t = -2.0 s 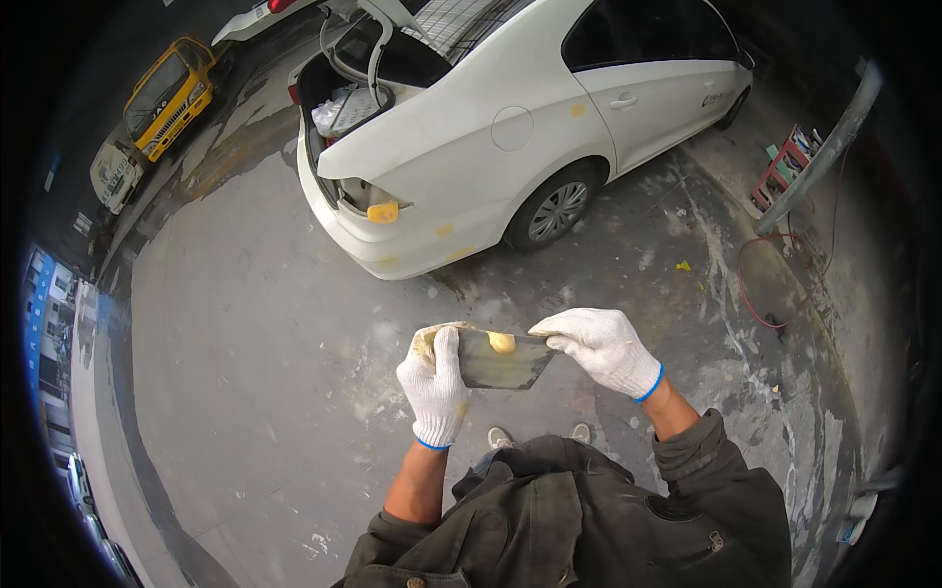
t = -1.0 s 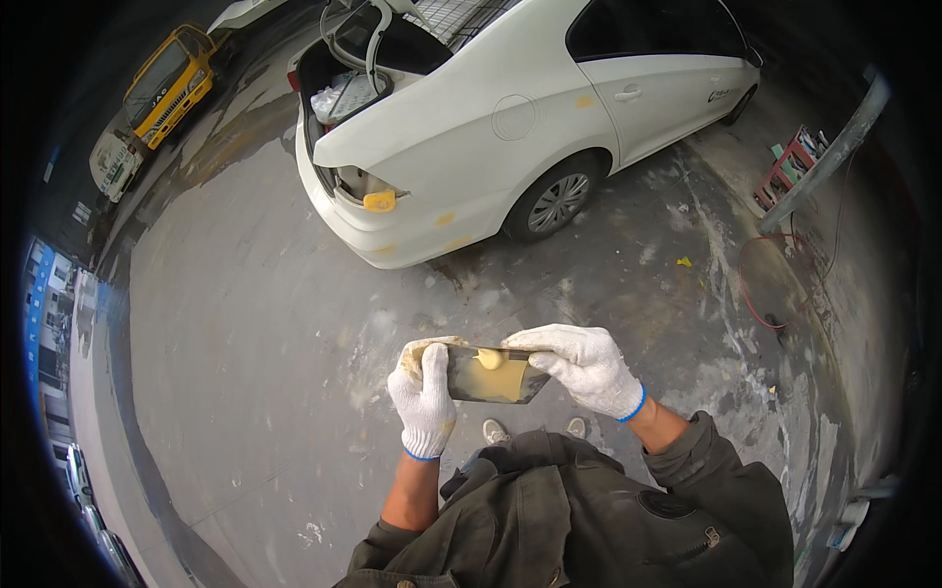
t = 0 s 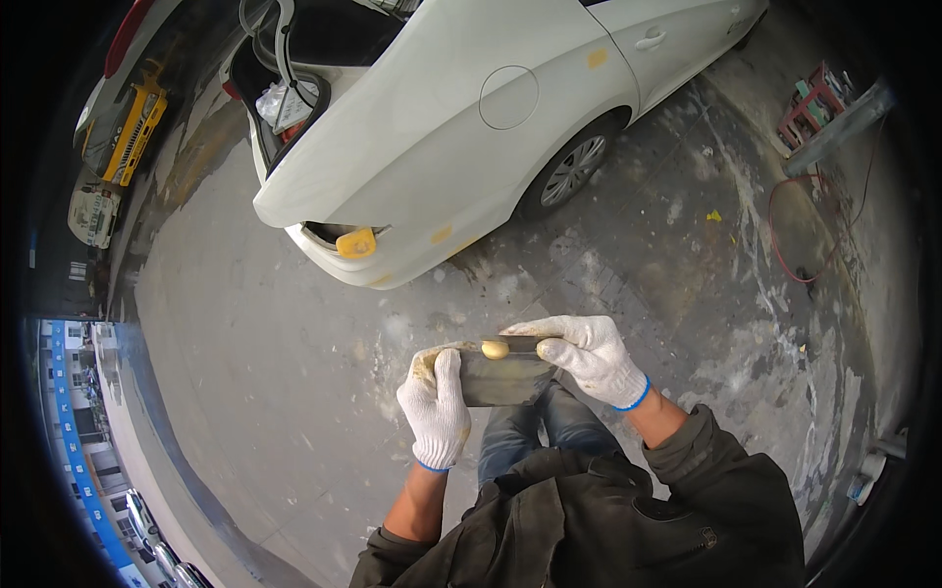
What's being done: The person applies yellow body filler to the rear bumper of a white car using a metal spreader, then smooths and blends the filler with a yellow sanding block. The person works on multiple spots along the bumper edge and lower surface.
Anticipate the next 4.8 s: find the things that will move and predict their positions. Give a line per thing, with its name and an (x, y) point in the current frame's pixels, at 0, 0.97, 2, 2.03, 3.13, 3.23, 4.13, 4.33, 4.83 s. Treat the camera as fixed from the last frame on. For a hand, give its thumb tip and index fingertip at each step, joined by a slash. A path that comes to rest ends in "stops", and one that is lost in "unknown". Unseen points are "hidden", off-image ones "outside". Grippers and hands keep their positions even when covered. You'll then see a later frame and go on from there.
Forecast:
metal putty plate with yellow filler: (500, 381) (553, 244) (582, 223) (582, 223) (581, 213) (569, 219) (459, 306) (453, 300) (435, 289)
metal spreader blade: (515, 347) (632, 154) (607, 78) (607, 78) (599, 181) (596, 202) (469, 269) (459, 288) (468, 264)
left hand: (448, 350)/(456, 352) (522, 227)/(525, 238) (553, 210)/(562, 223) (554, 209)/(562, 222) (550, 195)/(553, 206) (537, 202)/(541, 211) (445, 312)/(442, 307) (440, 295)/(440, 292) (412, 293)/(416, 290)
right hand: (541, 338)/(521, 324) (637, 157)/(629, 150) (601, 93)/(596, 85) (603, 94)/(597, 86) (614, 187)/(599, 178) (609, 204)/(597, 199) (473, 272)/(469, 264) (464, 292)/(455, 285) (482, 269)/(474, 263)

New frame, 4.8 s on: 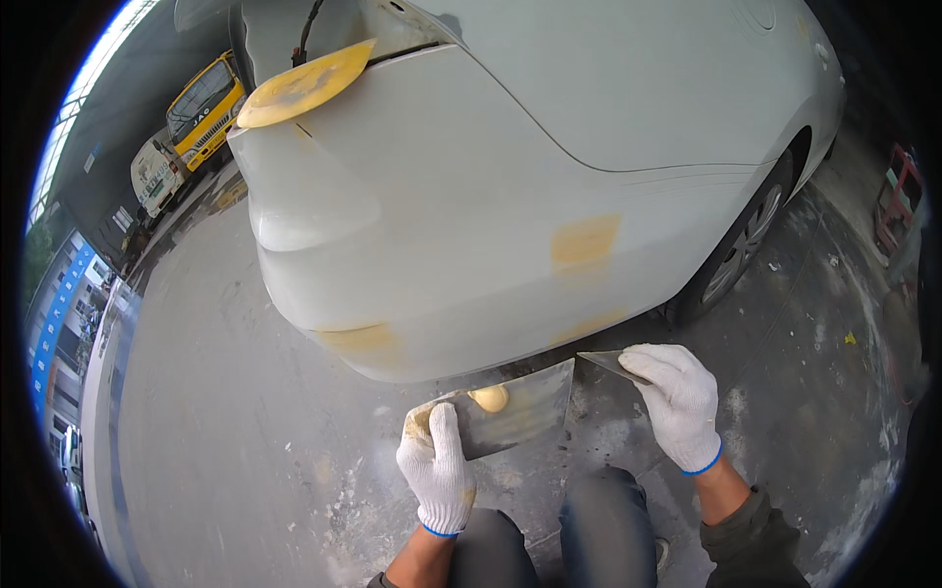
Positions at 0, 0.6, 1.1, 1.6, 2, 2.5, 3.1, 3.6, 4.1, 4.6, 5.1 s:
metal putty plate with yellow filler: (503, 415) (447, 425) (447, 468) (447, 468) (450, 467) (461, 467) (514, 412) (567, 451) (527, 409) (412, 456) (392, 467)
metal spreader blade: (611, 363) (587, 384) (600, 279) (577, 289) (597, 283) (604, 289) (618, 385) (631, 386) (578, 408) (642, 215) (582, 239)
left hand: (439, 406)/(450, 404) (378, 430)/(394, 424) (377, 472)/(395, 467) (380, 469)/(399, 466) (381, 468)/(400, 465) (394, 467)/(410, 465) (446, 410)/(453, 399) (525, 437)/(525, 429) (481, 392)/(490, 396) (337, 423)/(354, 426) (322, 430)/(338, 435)
right hand: (641, 381)/(632, 362) (595, 420)/(577, 402) (581, 322)/(562, 304) (562, 332)/(544, 313) (579, 321)/(565, 307) (592, 331)/(575, 313) (635, 382)/(621, 369) (643, 390)/(621, 365) (570, 461)/(553, 444) (632, 273)/(654, 222) (564, 289)/(587, 237)

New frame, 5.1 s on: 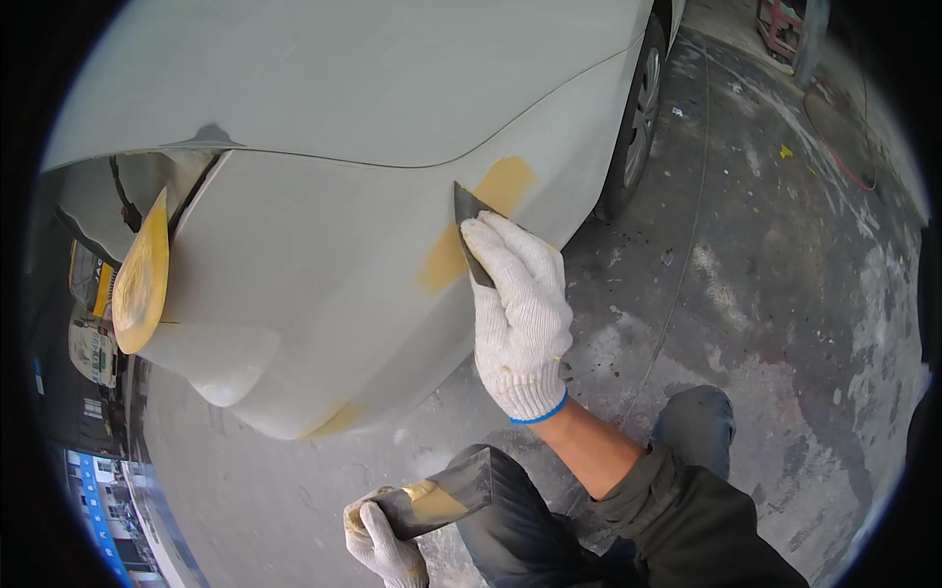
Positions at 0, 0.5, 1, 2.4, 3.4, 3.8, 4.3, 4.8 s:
metal putty plate with yellow filler: (434, 497) (434, 492) (399, 488) (445, 471) (378, 477) (376, 473) (381, 482) (386, 485)
metal spreader blade: (473, 228) (462, 464) (546, 155) (489, 451) (500, 242) (524, 173) (426, 357) (561, 226)
left hand: (362, 505)/(376, 498) (368, 482)/(375, 478) (318, 485)/(333, 481) (373, 443)/(388, 442) (303, 490)/(316, 477) (302, 484)/(315, 474) (306, 486)/(320, 476) (296, 477)/(314, 466)
right hand: (481, 281)/(476, 226) (478, 456)/(450, 427) (573, 194)/(566, 159) (504, 464)/(478, 443) (516, 281)/(498, 245) (539, 217)/(536, 178) (445, 399)/(421, 364) (583, 259)/(580, 230)

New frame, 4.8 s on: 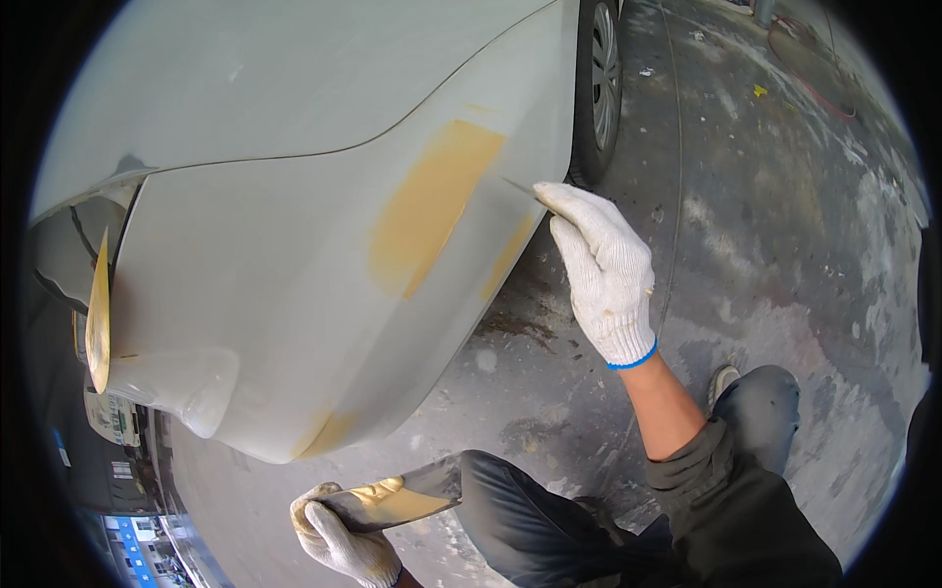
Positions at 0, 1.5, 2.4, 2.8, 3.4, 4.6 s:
metal putty plate with yellow filler: (395, 498) (441, 499) (446, 481) (474, 447) (510, 450) (445, 478)
metal spreader blade: (527, 191) (552, 131) (459, 347) (536, 393) (529, 368) (596, 358)
left hand: (301, 502)/(319, 488) (348, 496)/(363, 490) (363, 475)/(377, 473) (407, 451)/(416, 446) (501, 465)/(502, 448) (373, 501)/(385, 479)
right hand: (559, 223)/(549, 191) (576, 162)/(571, 129) (488, 368)/(459, 348) (571, 389)/(556, 374) (541, 364)/(520, 353) (612, 350)/(599, 327)

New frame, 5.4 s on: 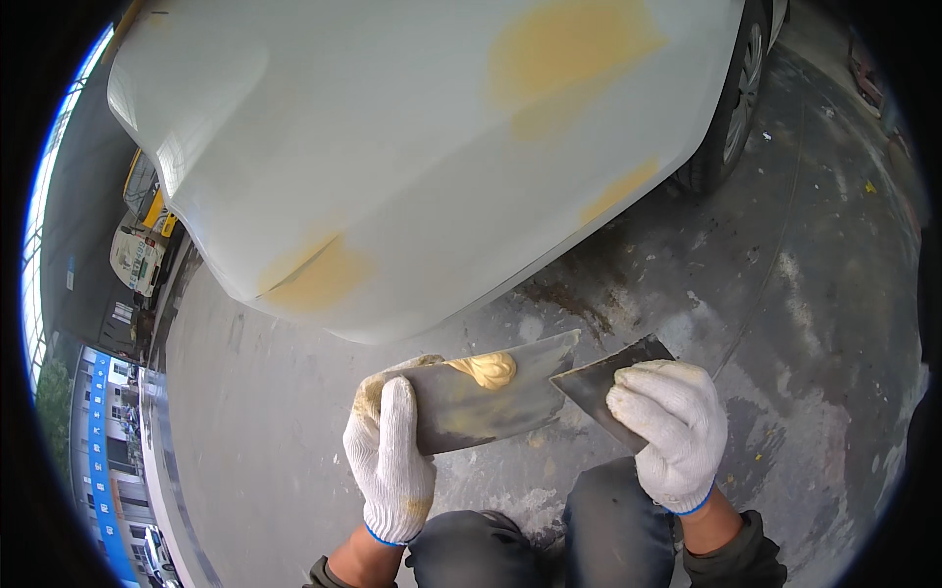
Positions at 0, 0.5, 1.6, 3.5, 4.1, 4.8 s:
metal putty plate with yellow filler: (483, 397) (375, 407) (367, 455) (399, 442) (410, 448) (487, 402)
metal spreader blade: (606, 388) (580, 371) (637, 211) (639, 179) (635, 228) (625, 346)
left hand: (394, 384)/(414, 372) (280, 410)/(297, 390) (312, 461)/(311, 439) (314, 430)/(330, 414) (322, 432)/(339, 416) (410, 391)/(419, 386)
right hand: (618, 419)/(610, 397) (603, 387)/(592, 367) (622, 245)/(612, 229) (633, 208)/(642, 176) (639, 256)/(640, 231) (640, 335)/(625, 321)

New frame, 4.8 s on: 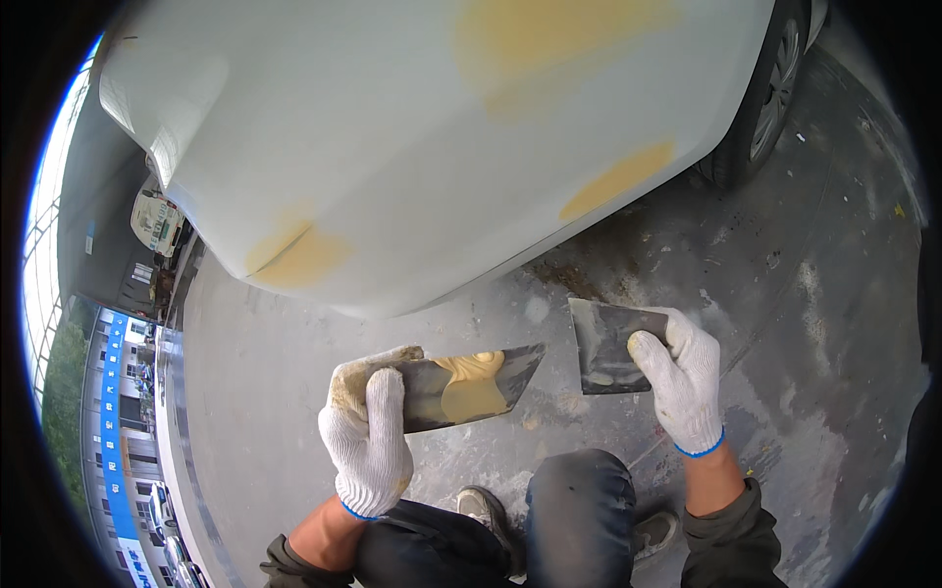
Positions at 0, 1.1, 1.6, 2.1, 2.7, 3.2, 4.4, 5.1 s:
metal putty plate with yellow filler: (461, 388) (316, 391) (338, 466) (362, 444) (454, 444) (431, 408) (394, 417) (372, 428)
metal spreader blade: (612, 347) (466, 322) (276, 386) (297, 371) (389, 366) (351, 361) (315, 375) (290, 392)
yellow plastic spreader: hidden (144, 15) (144, 15) hidden (541, 451) (683, 297) (556, 257) (636, 213)
left hand: (384, 371)/(399, 365) (252, 383)/(274, 365) (274, 426)/(299, 413) (302, 420)/(319, 400) (400, 422)/(411, 402) (353, 401)/(367, 386) (303, 413)/(316, 396) (284, 430)/(306, 419)
right hand: (629, 338)/(616, 320) (521, 362)/(473, 311) unknown

